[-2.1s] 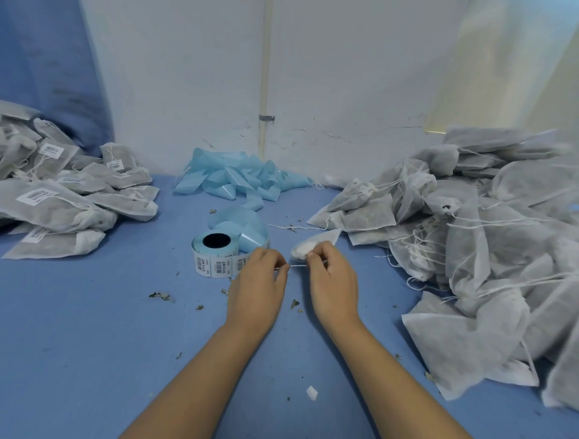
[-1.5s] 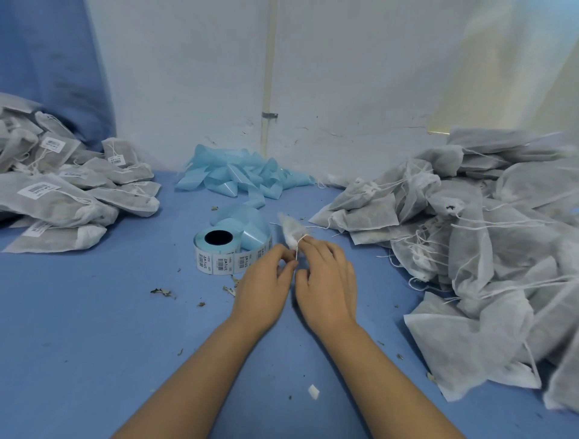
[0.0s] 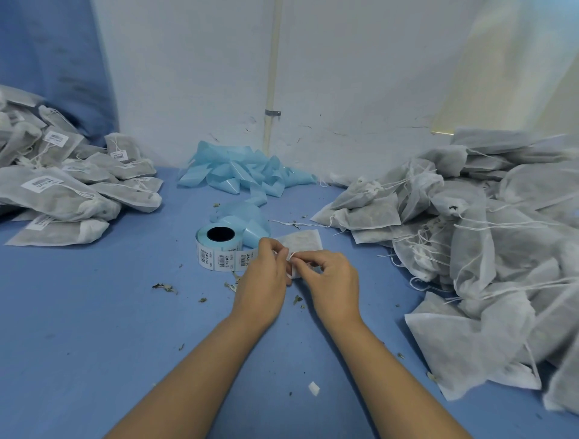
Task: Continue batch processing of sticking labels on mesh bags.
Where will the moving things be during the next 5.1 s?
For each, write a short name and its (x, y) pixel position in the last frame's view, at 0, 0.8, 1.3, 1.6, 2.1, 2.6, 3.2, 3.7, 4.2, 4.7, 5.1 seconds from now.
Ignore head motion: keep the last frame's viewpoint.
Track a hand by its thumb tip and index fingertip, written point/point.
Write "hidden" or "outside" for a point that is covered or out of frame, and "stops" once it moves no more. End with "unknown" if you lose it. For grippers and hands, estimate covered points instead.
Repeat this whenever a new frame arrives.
white mesh drawstring bag: (299, 246) (301, 244) (300, 246) (300, 244) (303, 246) (299, 248) (300, 246) (300, 245) (300, 246) (298, 252) (279, 243)
left hand: (284, 245)/(284, 251) (290, 245)/(294, 250) (281, 244)/(284, 248) (282, 244)/(285, 249) (284, 244)/(286, 248) (288, 249)/(291, 262) (295, 256)/(296, 257) (295, 262)/(297, 265) (295, 258)/(297, 262) (281, 256)/(286, 245) (257, 221)/(264, 219)
right hand: (295, 256)/(290, 257) (299, 255)/(298, 259) (307, 242)/(302, 249) (301, 238)/(295, 257) (302, 250)/(297, 261) (313, 240)/(303, 254) (310, 245)/(300, 258) (309, 254)/(311, 258) (311, 247)/(309, 252) (318, 240)/(317, 247) (298, 249)/(305, 249)

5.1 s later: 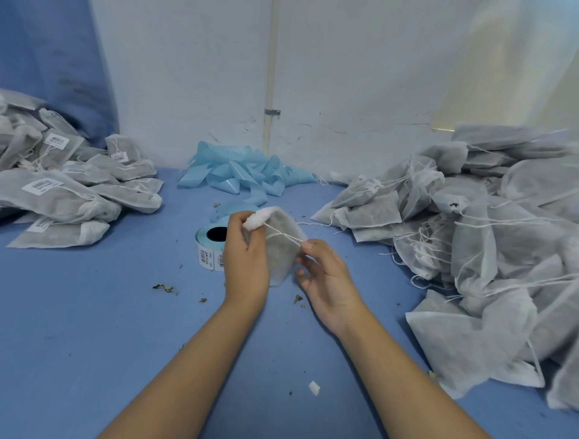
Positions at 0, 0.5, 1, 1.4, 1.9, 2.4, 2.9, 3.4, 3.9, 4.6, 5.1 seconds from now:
white mesh drawstring bag: (279, 243) (286, 244) (285, 243) (283, 237) (268, 261) (270, 276) (281, 285) (280, 284) (281, 281) (274, 244) (260, 234)
roll of barcode labels on blue backing: (214, 247) (214, 247) (214, 247) (214, 247) (214, 247) (222, 244) (229, 246) (229, 247) (229, 246) (221, 248) (221, 248)
white barcode label: hidden hidden hidden hidden hidden hidden (301, 249) (302, 249) (324, 247) (299, 239) (270, 244)
left hand: (257, 220)/(263, 219) (265, 224)/(271, 219) (291, 233)/(253, 210) (285, 226)/(277, 226) (260, 246)/(265, 235) (262, 263)/(277, 246) (281, 273)/(293, 259) (276, 270)/(292, 253) (274, 269)/(290, 249) (270, 232)/(260, 208) (258, 225)/(253, 209)
right hand: (297, 248)/(305, 248) (295, 250)/(298, 252) (298, 250)/(302, 252) (296, 247)/(305, 247) (309, 250)/(304, 249) (305, 257)/(300, 249) (306, 255)/(302, 239) (307, 246)/(303, 241) (334, 243)/(324, 240) (310, 240)/(302, 231) (280, 255)/(273, 241)

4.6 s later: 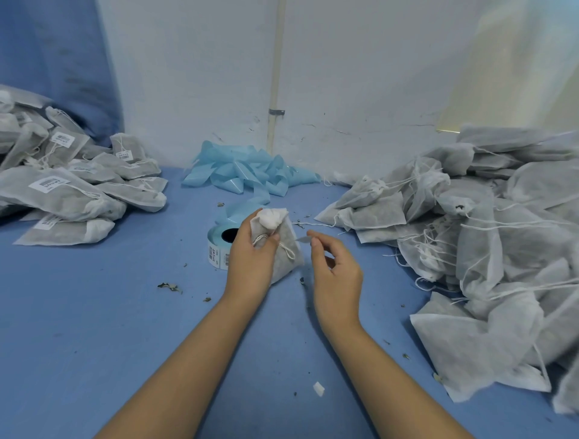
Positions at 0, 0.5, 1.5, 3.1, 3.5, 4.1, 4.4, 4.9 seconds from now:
white mesh drawstring bag: (279, 244) (265, 234) (298, 222) (104, 177) stops
white mesh drawstring bag: (470, 345) (470, 345) (470, 345) (470, 345) (469, 343) (321, 232) (306, 247) (336, 231)
white barcode label: (304, 239) (275, 244) (305, 241) hidden hidden hidden hidden hidden
white mesh bag with loose string: (479, 250) (479, 250) (479, 250) (479, 250) (479, 250) (436, 253) stops
left hand: (275, 232)/(265, 208) (263, 225)/(257, 209) (304, 231)/(297, 231) (456, 329)/(444, 297) (450, 338)/(444, 320) (295, 228)/(301, 231) (276, 229)/(294, 242) (300, 255)/(305, 261)
right hand: (315, 241)/(307, 232) (284, 255)/(278, 241) (302, 240)/(301, 240) unknown

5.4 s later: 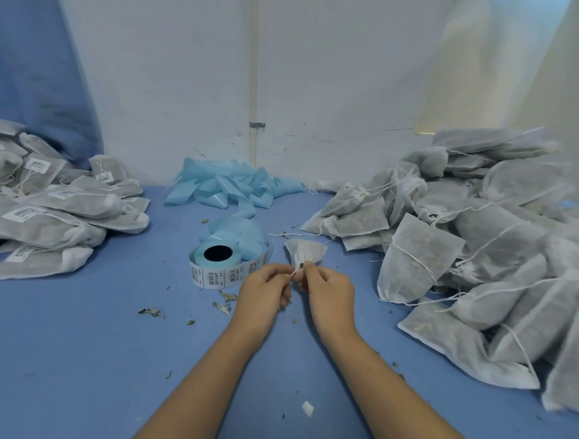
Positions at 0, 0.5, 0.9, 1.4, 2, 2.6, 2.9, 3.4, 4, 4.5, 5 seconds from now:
white mesh drawstring bag: (306, 253) (305, 250) (306, 247) (299, 241) (278, 242) (280, 247) (280, 246) (282, 238) (275, 237) (272, 239) (280, 244)
left hand: (283, 277)/(298, 273) (288, 283)/(306, 264) (290, 271)/(294, 265) (282, 262)/(280, 265) (299, 269)/(304, 270) (283, 255)/(291, 261) (283, 256)/(290, 261) (289, 257)/(295, 260) (283, 257)/(288, 261) (280, 266)/(287, 258) (268, 258)/(274, 239)
right hand: (306, 264)/(291, 281) (299, 272)/(295, 273) (315, 256)/(309, 254) (317, 257)/(315, 268) (313, 261)/(305, 237) (298, 260)/(296, 255) (291, 265)/(288, 264) (295, 266)/(298, 268) (306, 262)/(305, 261) (312, 257)/(309, 258) (305, 272)/(302, 273)

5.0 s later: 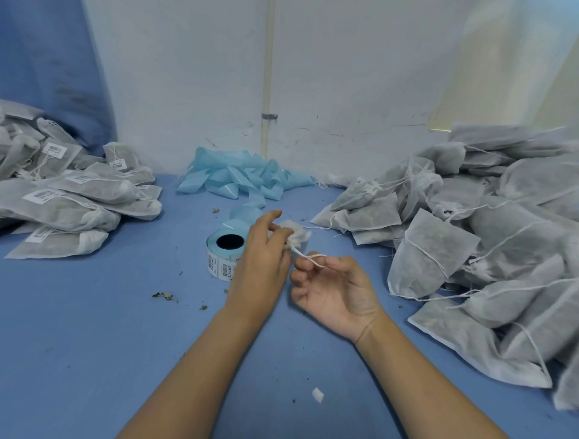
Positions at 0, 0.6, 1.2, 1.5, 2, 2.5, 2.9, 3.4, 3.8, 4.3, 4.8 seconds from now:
white mesh drawstring bag: (293, 234) (296, 225) (288, 221) (283, 231) (277, 284) stops
left hand: (280, 248)/(287, 229) (270, 216)/(277, 190) (286, 211)/(282, 210) (280, 218)/(283, 216) (260, 262)/(258, 266) (262, 266)/(258, 275) (263, 265)/(263, 277) (264, 263)/(268, 277) (263, 264)/(257, 270) (267, 263)/(266, 278) (266, 263)/(265, 272)
right hand: (321, 261)/(316, 263) (309, 244)/(317, 246) (309, 248)/(311, 253) (298, 270)/(291, 249) (321, 254)/(316, 243) (309, 257)/(309, 242) (304, 258)/(295, 252) (309, 256)/(301, 255) (304, 257)/(301, 252) (304, 261)/(302, 260) (306, 258)/(306, 256)

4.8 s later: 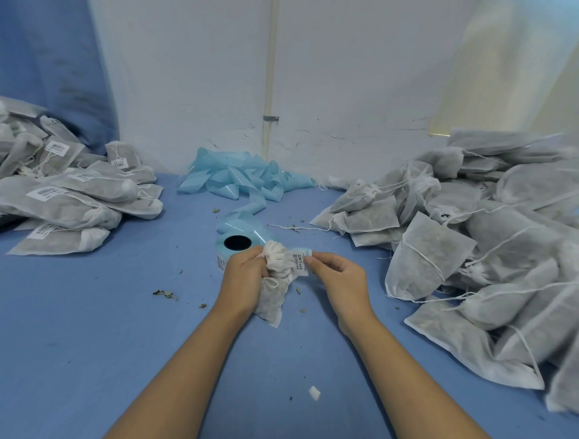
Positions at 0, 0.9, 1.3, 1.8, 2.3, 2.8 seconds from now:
white mesh drawstring bag: (275, 283) (281, 259) (281, 257) (272, 238) (276, 236) (305, 238)
white barcode label: (300, 263) (318, 239) (312, 237) (282, 248) (285, 250) (309, 251)
left hand: (265, 263)/(264, 272) (266, 251)/(277, 226) (273, 250)/(280, 226) (270, 231)/(274, 223) (273, 222)/(280, 228) (303, 247)/(306, 250)
right hand: (305, 258)/(305, 257) (325, 246)/(320, 236) (320, 245)/(316, 235) (292, 260)/(288, 248) (291, 259)/(286, 241) (315, 245)/(308, 248)

